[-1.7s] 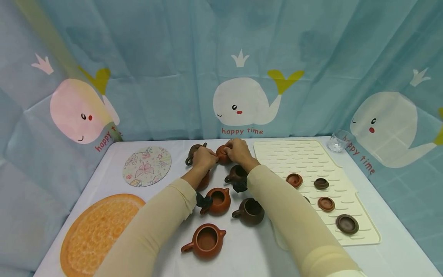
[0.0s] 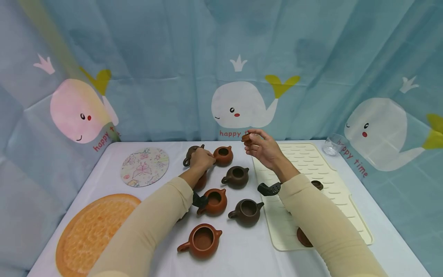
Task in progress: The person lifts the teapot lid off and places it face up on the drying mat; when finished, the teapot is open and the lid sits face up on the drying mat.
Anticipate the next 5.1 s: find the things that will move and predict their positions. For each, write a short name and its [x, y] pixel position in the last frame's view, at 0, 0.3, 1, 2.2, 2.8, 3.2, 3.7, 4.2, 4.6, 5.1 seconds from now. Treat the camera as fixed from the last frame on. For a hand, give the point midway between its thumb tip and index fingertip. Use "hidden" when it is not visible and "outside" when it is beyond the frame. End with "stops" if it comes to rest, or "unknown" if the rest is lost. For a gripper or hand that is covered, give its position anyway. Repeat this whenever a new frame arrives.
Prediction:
reddish-brown clay teapot lid: [246, 138] [256, 137] [287, 137] [308, 149] [309, 158] [306, 165] [305, 169] stops
left hand: [209, 160] [209, 160] [209, 160] [209, 160] [209, 160] [210, 160] [209, 160] [206, 149] [191, 143] [181, 151]
right hand: [245, 132] [253, 133] [283, 137] [303, 149] [305, 158] [302, 165] [301, 171] [306, 162] [302, 152] [287, 142]

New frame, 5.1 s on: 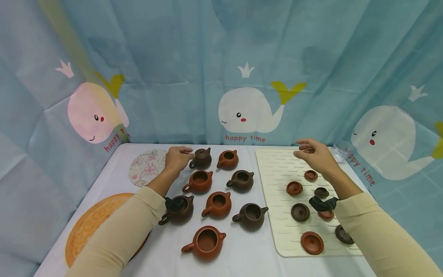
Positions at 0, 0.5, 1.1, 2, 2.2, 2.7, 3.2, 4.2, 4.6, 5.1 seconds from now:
dark brown clay teapot lid: [201, 154] [201, 154] [201, 154] [201, 154] [201, 154] [201, 154] [200, 153] [200, 151] [202, 148] [207, 142]
left hand: [188, 152] [187, 160] stops
right hand: [292, 146] [273, 142] [248, 137] [215, 145] [211, 147] [202, 150] [196, 151] [197, 150] [200, 149] [206, 139]

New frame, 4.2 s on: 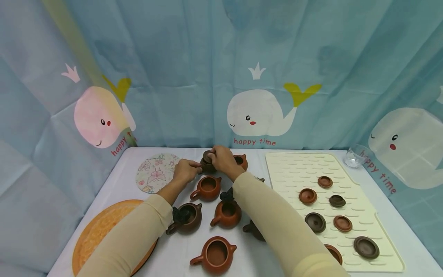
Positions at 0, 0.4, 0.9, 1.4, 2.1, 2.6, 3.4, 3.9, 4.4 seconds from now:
dark brown clay teapot lid: [208, 156] [210, 153] [216, 147] [224, 145] [242, 144] [264, 144] [287, 149] [297, 156] [299, 168]
right hand: [205, 155] [208, 154] [214, 144] [223, 140] [236, 144] [258, 146] [281, 150] [291, 156] [294, 169]

